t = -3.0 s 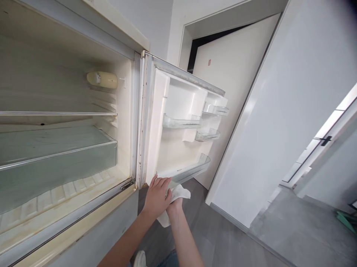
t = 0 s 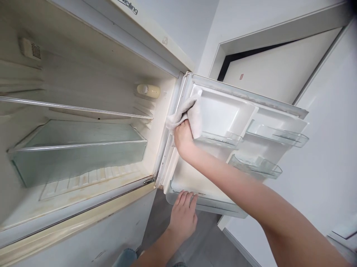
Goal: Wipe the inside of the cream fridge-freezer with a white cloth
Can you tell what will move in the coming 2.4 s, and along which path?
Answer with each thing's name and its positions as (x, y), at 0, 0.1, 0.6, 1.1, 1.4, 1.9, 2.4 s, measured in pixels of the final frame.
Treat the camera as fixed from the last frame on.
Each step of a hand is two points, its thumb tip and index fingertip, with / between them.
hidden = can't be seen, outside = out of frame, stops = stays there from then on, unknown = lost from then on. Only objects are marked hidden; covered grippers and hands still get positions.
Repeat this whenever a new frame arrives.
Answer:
white cloth: (187, 113) (187, 124) (168, 157) (149, 191) (194, 189) (260, 166) (335, 140)
right hand: (179, 133)/(174, 128) (178, 142)/(172, 137) unknown

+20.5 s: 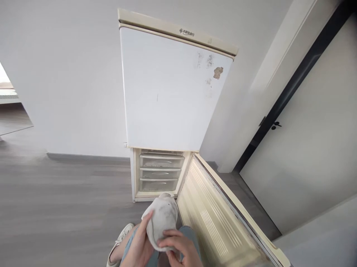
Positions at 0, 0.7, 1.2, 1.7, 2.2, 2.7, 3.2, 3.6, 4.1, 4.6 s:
white cloth: (162, 220) (180, 231) (197, 228) (192, 231) (179, 210) (185, 204) (178, 211) (174, 204) (171, 214) (169, 232)
left hand: (154, 209)/(163, 206) (150, 232)/(148, 233) (161, 226)/(174, 237) (171, 215)/(174, 214) (150, 198)/(147, 195) (146, 197)/(147, 194) (134, 193)/(127, 204) (143, 191)/(150, 189) (162, 201)/(171, 199) (161, 212)/(166, 213)
right hand: (170, 250)/(158, 245) (212, 218)/(209, 214) (211, 193)/(210, 192) (222, 189)/(220, 183) (228, 181)/(223, 178) (226, 179)/(222, 177) (223, 189)/(225, 196) (215, 188)/(216, 191) (182, 202)/(180, 199) (191, 213)/(185, 200)

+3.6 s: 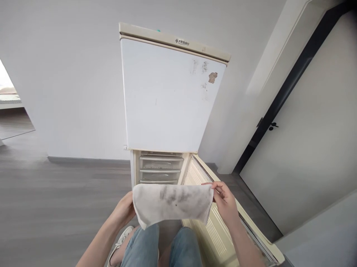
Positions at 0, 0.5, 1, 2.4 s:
white cloth: (173, 203) (170, 212) (168, 230) (169, 222)
left hand: (143, 191)/(150, 189) (161, 200)/(170, 199) (160, 211)/(165, 212) (166, 222)/(172, 217)
right hand: (212, 187)/(212, 190) (180, 201)/(178, 198) (189, 211)/(183, 199) (167, 223)/(165, 206)

